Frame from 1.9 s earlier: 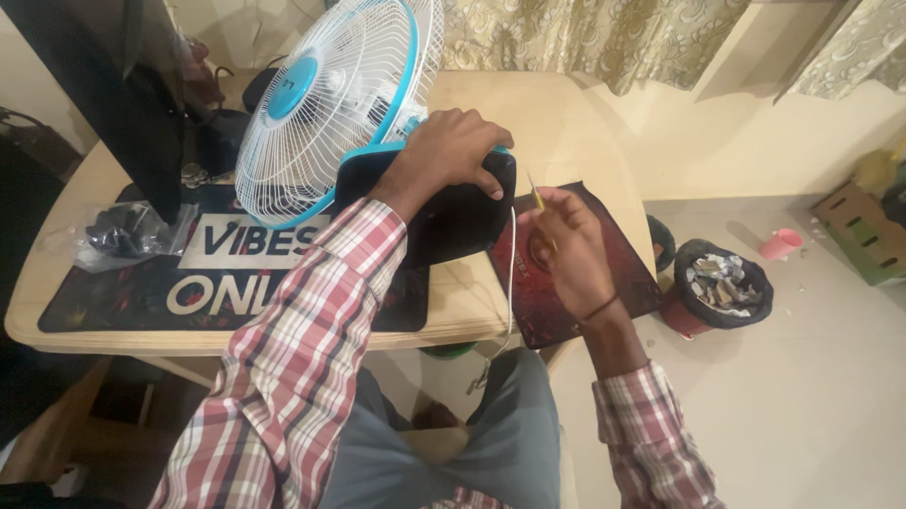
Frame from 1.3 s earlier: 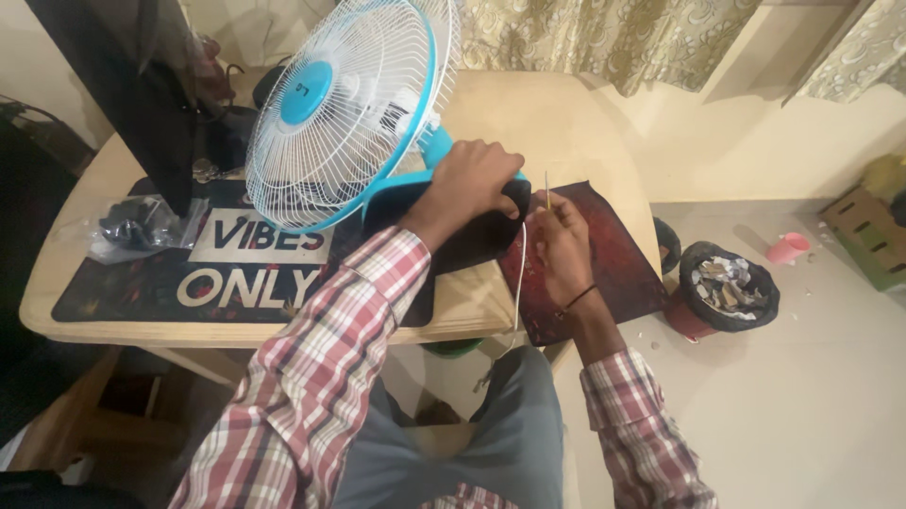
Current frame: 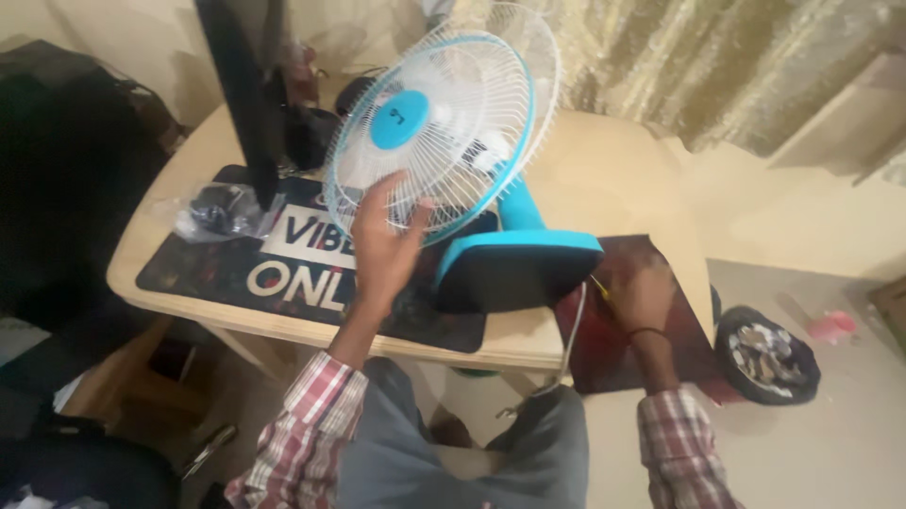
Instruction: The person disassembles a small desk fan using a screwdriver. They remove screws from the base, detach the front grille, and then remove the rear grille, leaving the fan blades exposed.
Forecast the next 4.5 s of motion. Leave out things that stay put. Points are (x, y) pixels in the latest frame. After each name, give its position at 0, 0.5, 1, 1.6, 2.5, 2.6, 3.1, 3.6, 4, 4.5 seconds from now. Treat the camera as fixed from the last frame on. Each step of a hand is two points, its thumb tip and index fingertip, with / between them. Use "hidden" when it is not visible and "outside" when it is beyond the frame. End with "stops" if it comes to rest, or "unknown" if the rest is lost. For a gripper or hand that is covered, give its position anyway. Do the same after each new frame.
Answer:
blue plastic rim ring: (432, 139) (432, 145) (435, 141) (456, 105) (456, 112) (452, 111) (451, 125) (451, 109) (469, 88) (506, 217)
white wire front grille with blue cap: (411, 127) (402, 130) (400, 127) (419, 95) (434, 115) (431, 117) (416, 139) stops
yellow-handled screwdriver: (599, 286) hidden hidden hidden hidden hidden hidden hidden hidden (626, 322)
left hand: (422, 207)/(399, 179) (334, 230)/(350, 229) (342, 218)/(358, 227) (341, 197)/(358, 192) (347, 180)/(354, 178) (344, 183)/(344, 179) (343, 192)/(340, 189) (330, 159)/(326, 151) (309, 105)/(313, 96) (342, 116)/(353, 105)
right hand: (615, 265)/(622, 253) (494, 102)/(520, 68) (493, 99)/(549, 68) (570, 87)/(567, 85) (560, 131)/(553, 128) (559, 134)/(553, 133) (547, 140)/(549, 144) (556, 137)/(557, 140) (574, 132)/(572, 140) (684, 239)/(690, 213)

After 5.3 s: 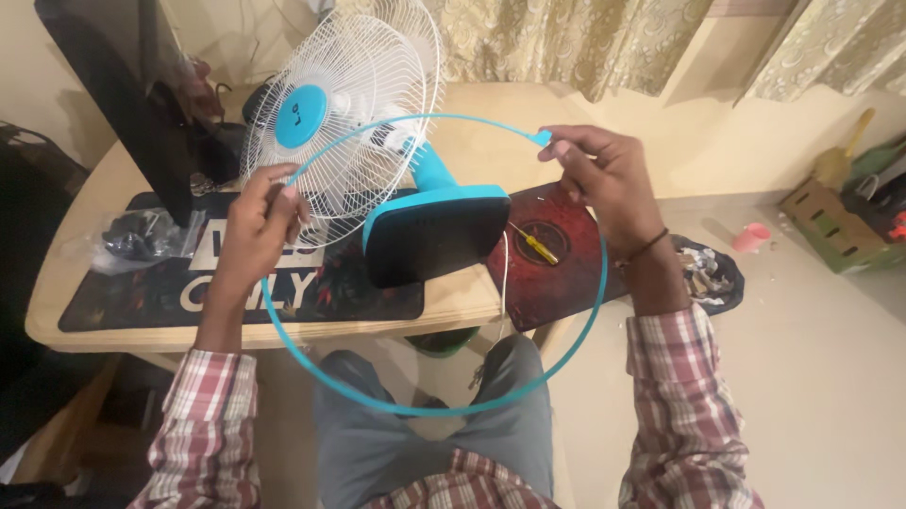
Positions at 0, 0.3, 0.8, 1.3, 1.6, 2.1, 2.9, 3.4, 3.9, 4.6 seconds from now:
blue plastic rim ring: (433, 263) (408, 232) (385, 214) (378, 127) (374, 100) (396, 114) (389, 100) (371, 136) (371, 126) (360, 128)
left hand: (297, 191)/(301, 169) (320, 132)/(287, 91) (522, 133)/(523, 107) (534, 98)/(557, 58) (540, 85)/(593, 40) (486, 78)/(488, 76) (502, 97)/(511, 126) (487, 101)/(499, 128) (478, 94)/(486, 123) (470, 92)/(479, 114)
right hand: (557, 148)/(543, 139) (566, 139)/(553, 136) (539, 144)/(537, 128) (553, 120)/(566, 120) (533, 125)/(545, 106) (516, 139)/(522, 117) (506, 141)/(510, 150) (501, 140)/(511, 150) (561, 180)/(564, 191) (547, 257)/(551, 251)

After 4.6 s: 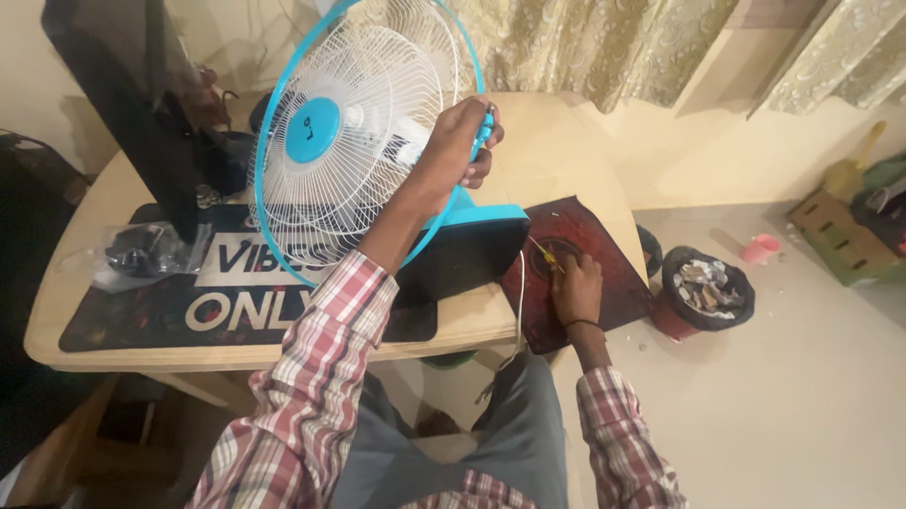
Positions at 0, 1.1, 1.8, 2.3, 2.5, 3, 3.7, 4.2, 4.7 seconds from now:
blue plastic rim ring: (371, 139) (357, 137) (354, 145) (361, 133) (361, 139) (359, 145) (354, 140) (352, 130) (370, 170)
yellow-handled screwdriver: (549, 259) (511, 214) (493, 202) (499, 206) (501, 207) (490, 211) (484, 207) (498, 206) (507, 207)
left hand: (486, 102)/(495, 124) (474, 86)/(484, 91) (468, 84)/(474, 91) (479, 93)/(486, 99) (481, 95)/(486, 101) (478, 99)/(483, 105) (479, 100)/(484, 102) (482, 111)/(490, 111) (493, 104)/(506, 108)
right hand: (558, 267)/(562, 261) (519, 242)/(514, 228) (510, 222)/(498, 197) (519, 216)/(483, 199) (522, 217)/(486, 201) (514, 220)/(477, 203) (506, 216)/(470, 200) (490, 215)/(505, 194) (522, 211)/(502, 200)

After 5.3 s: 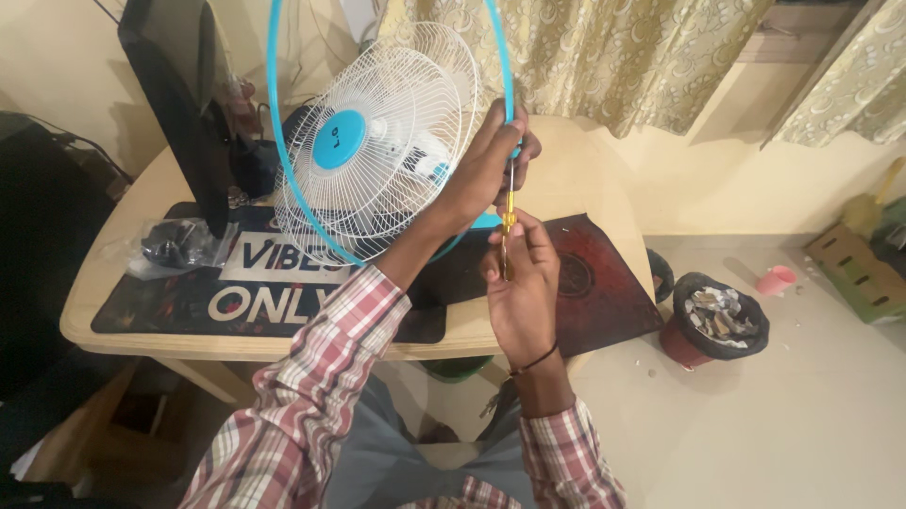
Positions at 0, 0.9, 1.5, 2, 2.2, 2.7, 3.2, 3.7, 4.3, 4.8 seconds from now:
blue plastic rim ring: (392, 102) (400, 106) (380, 110) (372, 109) (363, 111) (354, 120) (350, 122) (339, 118) (348, 120) (370, 120)
yellow-handled screwdriver: (508, 216) (505, 211) (500, 202) (485, 216) (486, 215) (480, 206) (479, 214) (497, 196) (513, 190) (536, 192)
left hand: (519, 123)/(527, 128) (522, 124)/(524, 134) (503, 125)/(504, 133) (496, 125)/(497, 135) (491, 122)/(493, 133) (480, 122)/(481, 133) (477, 120)/(478, 128) (482, 129)/(483, 136) (484, 128)/(488, 139) (506, 139)/(520, 149)
right hand: (519, 227)/(505, 212) (496, 219)/(511, 212) (504, 211)/(494, 203) (502, 208)/(488, 209) (502, 201)/(475, 206) (470, 206)/(477, 208) (482, 201)/(475, 205) (490, 197)/(505, 195) (482, 175)/(488, 164) (503, 169)/(512, 167)

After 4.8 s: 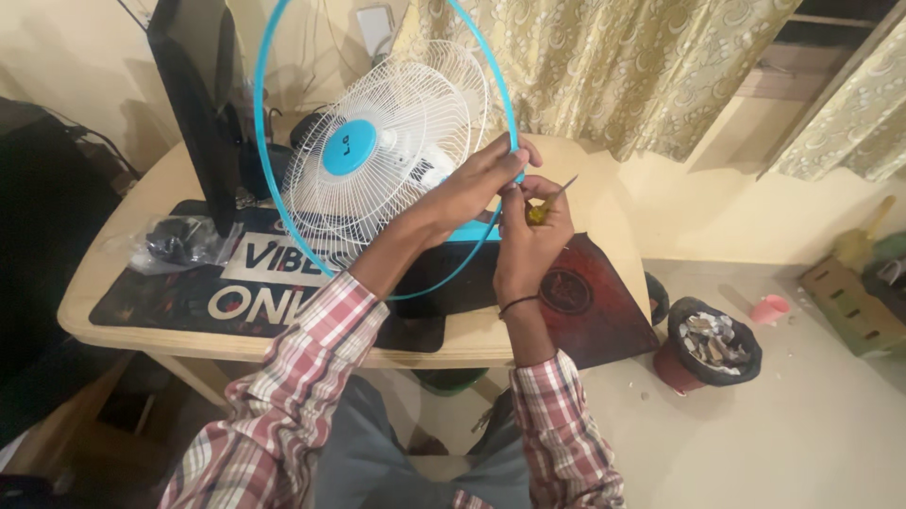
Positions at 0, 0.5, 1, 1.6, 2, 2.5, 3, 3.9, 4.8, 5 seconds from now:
blue plastic rim ring: (386, 130) (383, 112) (399, 111) (407, 108) (394, 102) (416, 107) (418, 105) (428, 105) (415, 105) (401, 99)
yellow-handled screwdriver: (544, 208) (543, 209) (541, 180) (552, 156) (553, 148) (553, 146) (566, 146) (551, 163) (566, 165) (566, 167)
left hand: (518, 155)/(531, 166) (500, 148)/(526, 159) (500, 145)/(526, 157) (514, 158)/(532, 142) (517, 160)/(526, 166) (514, 154)/(519, 166) (515, 158)/(526, 158) (529, 176)/(531, 177) (527, 174)/(521, 177) (529, 178)/(522, 177)
right hand: (513, 184)/(522, 183) (511, 183)/(515, 178) (522, 162)/(525, 133) (523, 145)/(543, 159) (530, 152)/(534, 148) (522, 138)/(541, 159) (538, 142)/(538, 161) (543, 170)/(551, 173) (529, 159)/(538, 175) (535, 169)/(540, 175)

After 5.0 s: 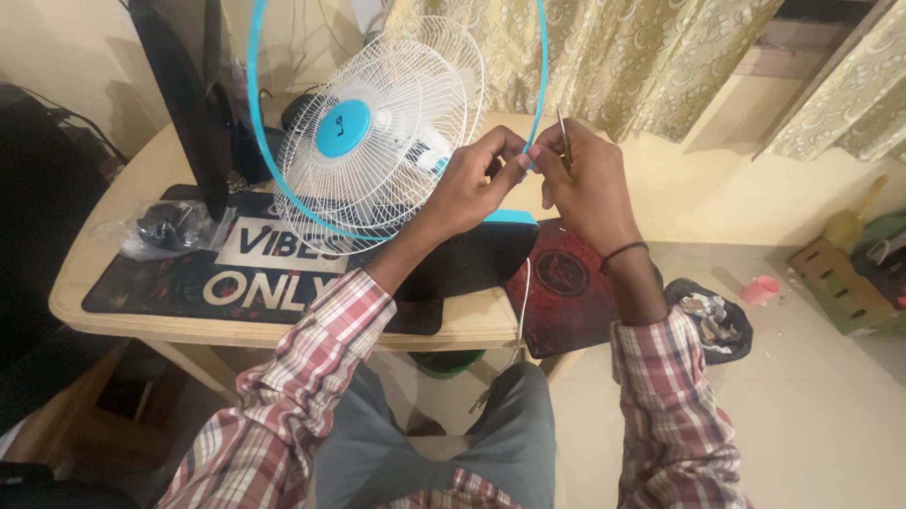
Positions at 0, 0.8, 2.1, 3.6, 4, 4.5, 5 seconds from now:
blue plastic rim ring: (398, 76) (378, 54) (430, 83) (387, 57) (385, 54) (352, 60) (352, 68)
yellow-handled screwdriver: (568, 147) (564, 157) (566, 173) hidden (535, 163) (526, 177) (526, 186)
left hand: (529, 158)/(522, 158) (529, 163)/(521, 158) (521, 131)/(529, 136) (492, 91)/(513, 91) (498, 90)/(517, 90) (507, 101)/(517, 97) (517, 119)/(519, 117)
right hand: (535, 149)/(540, 155) (534, 144)/(540, 173) (548, 154)/(535, 128) (521, 155)/(529, 116) (499, 143)/(501, 135) (506, 147)/(507, 157) (508, 172)/(513, 178)

